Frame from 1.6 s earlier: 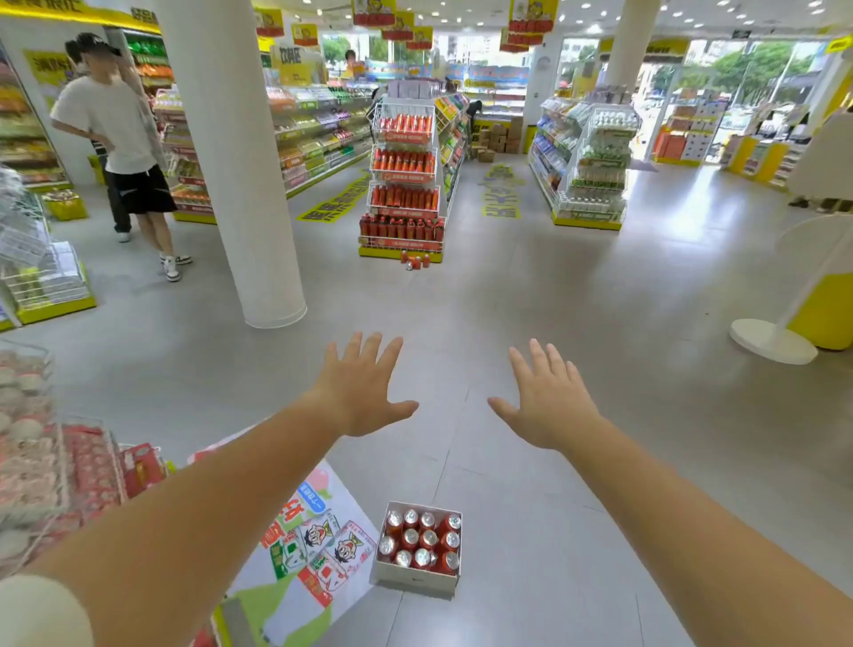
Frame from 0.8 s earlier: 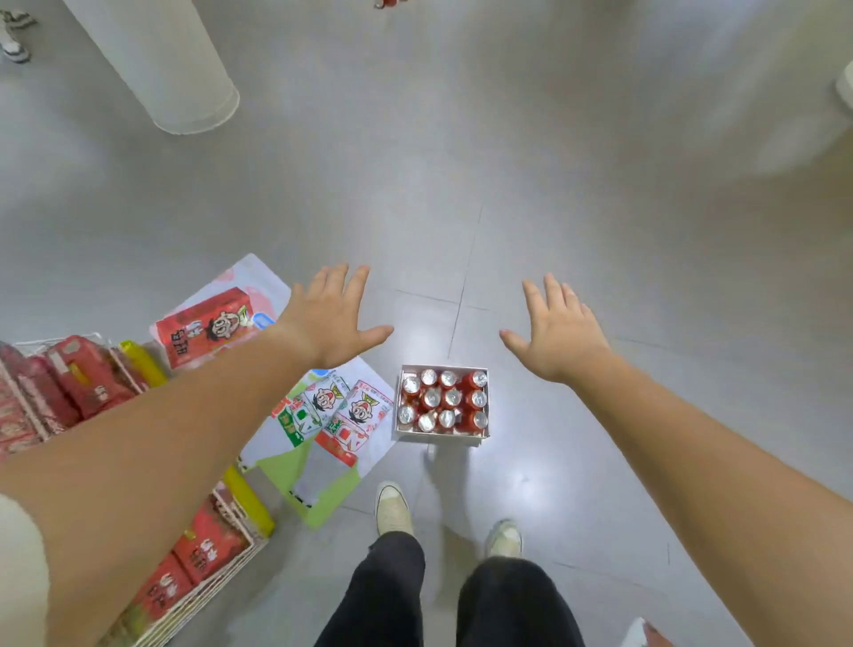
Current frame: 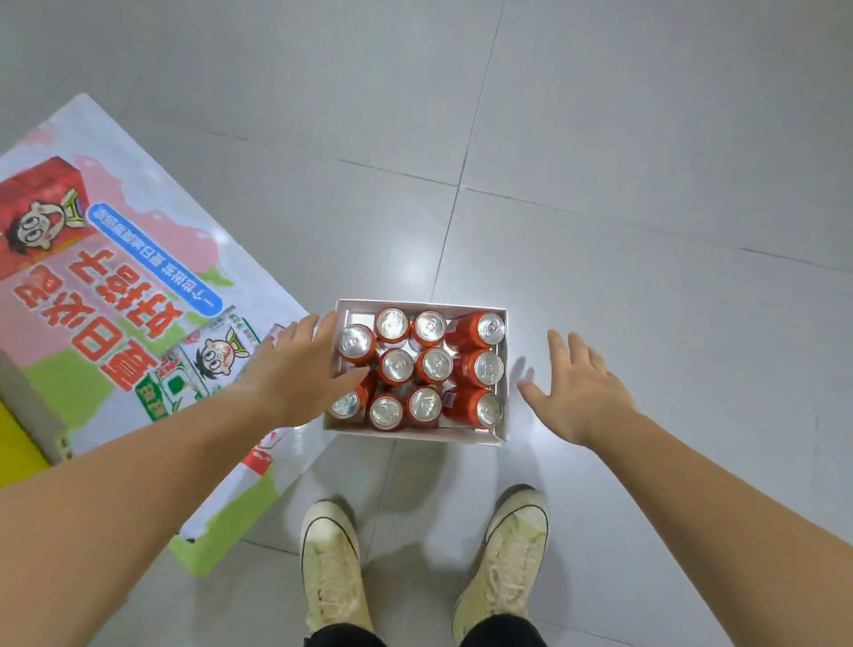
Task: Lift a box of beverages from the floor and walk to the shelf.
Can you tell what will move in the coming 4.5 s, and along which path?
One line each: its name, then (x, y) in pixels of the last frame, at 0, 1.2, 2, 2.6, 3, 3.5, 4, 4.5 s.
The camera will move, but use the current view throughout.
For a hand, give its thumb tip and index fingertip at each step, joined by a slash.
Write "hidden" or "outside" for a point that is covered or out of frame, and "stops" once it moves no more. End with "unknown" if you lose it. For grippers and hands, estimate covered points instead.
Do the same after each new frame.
white cardboard box of cans: (418, 372) (425, 352) hidden hidden hidden hidden hidden outside
left hand: (366, 370)/(331, 320) (311, 346)/(323, 352) unknown
right hand: (522, 374)/(554, 328) (531, 362)/(522, 365) unknown

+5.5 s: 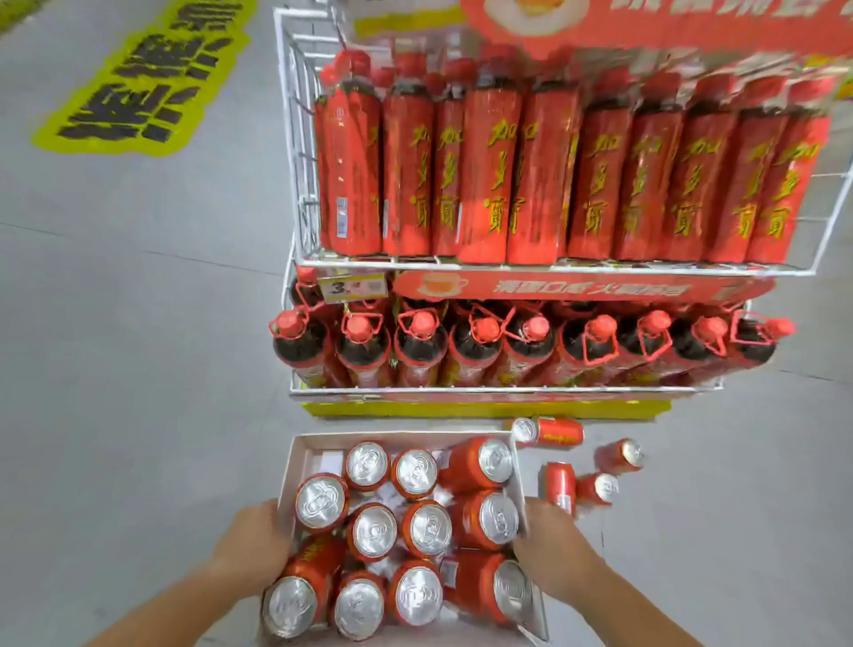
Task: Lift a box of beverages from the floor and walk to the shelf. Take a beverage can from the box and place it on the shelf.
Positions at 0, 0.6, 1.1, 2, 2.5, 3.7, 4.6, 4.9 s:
white cardboard box of cans: (404, 539) (410, 493) (417, 479) stops
red herbal tea can: (323, 504) (323, 504) (323, 504) (364, 451) (377, 413) hidden hidden hidden
red herbal tea can: (485, 519) (485, 519) (485, 519) (463, 460) (496, 414) hidden hidden hidden
left hand: (303, 513)/(298, 541) (344, 486)/(343, 494) (355, 473)/(346, 439) (377, 474)/(367, 438) (387, 409)/(379, 377) unknown
right hand: (525, 537)/(508, 540) (486, 496)/(480, 500) (482, 490)/(489, 456) (464, 482)/(474, 452) (489, 411)/(498, 382) unknown

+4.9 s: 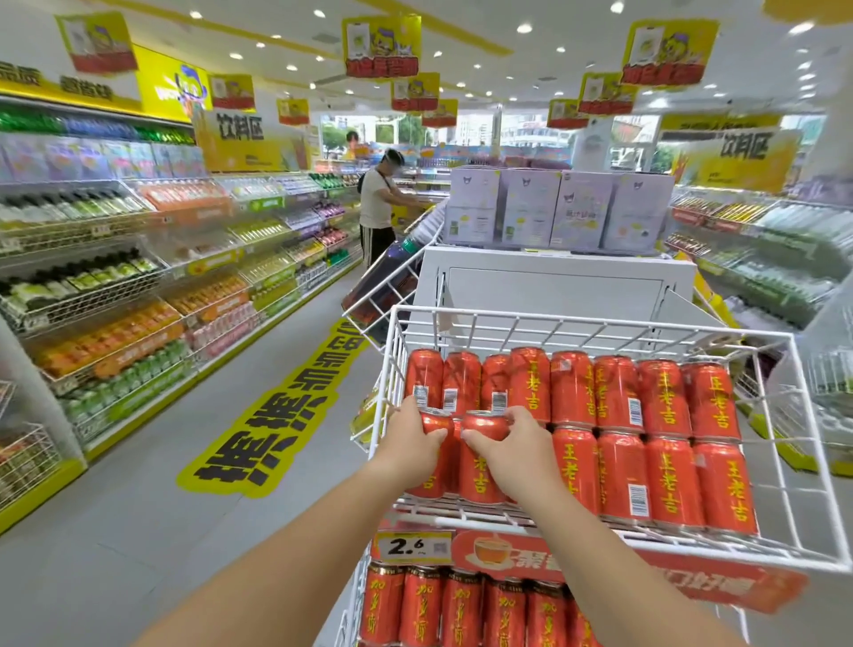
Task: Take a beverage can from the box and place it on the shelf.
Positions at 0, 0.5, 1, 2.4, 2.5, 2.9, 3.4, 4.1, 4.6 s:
left hand: (443, 430)/(432, 408) (439, 425)/(430, 407) (436, 429)/(429, 406) (405, 620)/(382, 547) outside/(375, 593) outside outside outside outside
right hand: (466, 427)/(503, 409) (458, 430)/(487, 430) (470, 429)/(484, 412) (495, 603)/(521, 535) outside/(522, 608) outside outside outside outside

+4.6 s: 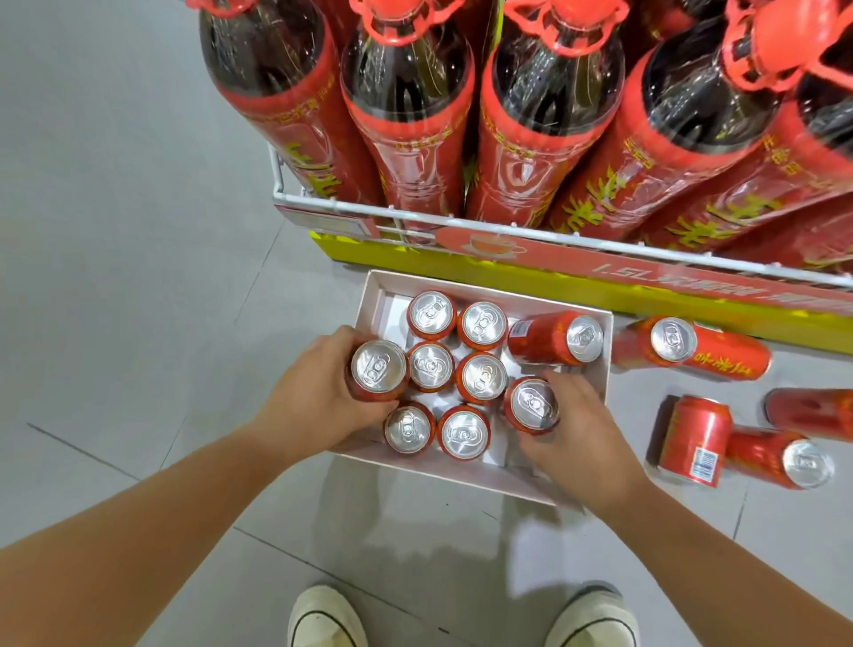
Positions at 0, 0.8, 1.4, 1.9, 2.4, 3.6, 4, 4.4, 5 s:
red herbal tea can: (377, 371) (419, 347) hidden hidden hidden hidden hidden hidden hidden
red herbal tea can: (532, 406) (583, 349) hidden hidden hidden hidden hidden hidden hidden
left hand: (399, 406)/(381, 348) (441, 322)/(438, 306) unknown
right hand: (513, 425)/(521, 378) (571, 295)/(576, 287) unknown

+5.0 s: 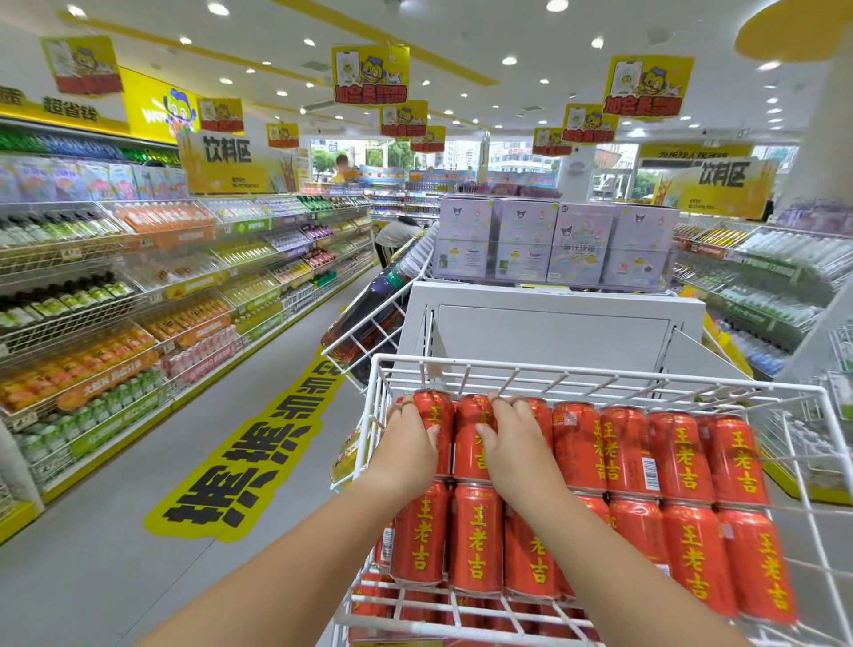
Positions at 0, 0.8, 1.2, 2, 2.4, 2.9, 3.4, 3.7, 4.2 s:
left hand: (434, 424)/(414, 409) (452, 612)/(417, 530) outside outside outside outside outside outside outside
right hand: (480, 421)/(490, 397) (510, 563)/(523, 501) outside outside outside outside outside outside outside

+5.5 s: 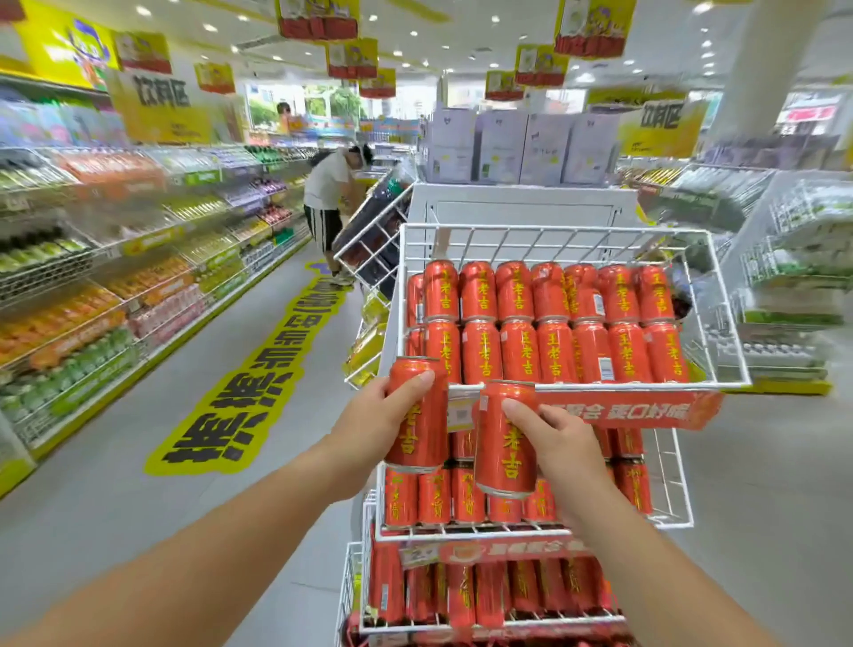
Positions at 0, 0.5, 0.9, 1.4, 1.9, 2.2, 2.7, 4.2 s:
red herbal tea can: (417, 414) (460, 306) (456, 330) (453, 334) (434, 339) (433, 339) (433, 339) hidden
red herbal tea can: (507, 439) (532, 318) (496, 329) (483, 341) (470, 342) (469, 344) (471, 335) hidden
left hand: (432, 373)/(436, 382) (471, 277)/(455, 301) (460, 313)/(443, 326) (460, 317)/(427, 319) (432, 321)/(408, 315) (434, 322)/(418, 304) (437, 353)/(420, 312) outside
right hand: (502, 402)/(498, 418) (525, 279)/(523, 309) (488, 297)/(491, 319) (478, 316)/(483, 321) (462, 312)/(472, 314) (464, 316)/(478, 304) (476, 349)/(492, 308) outside

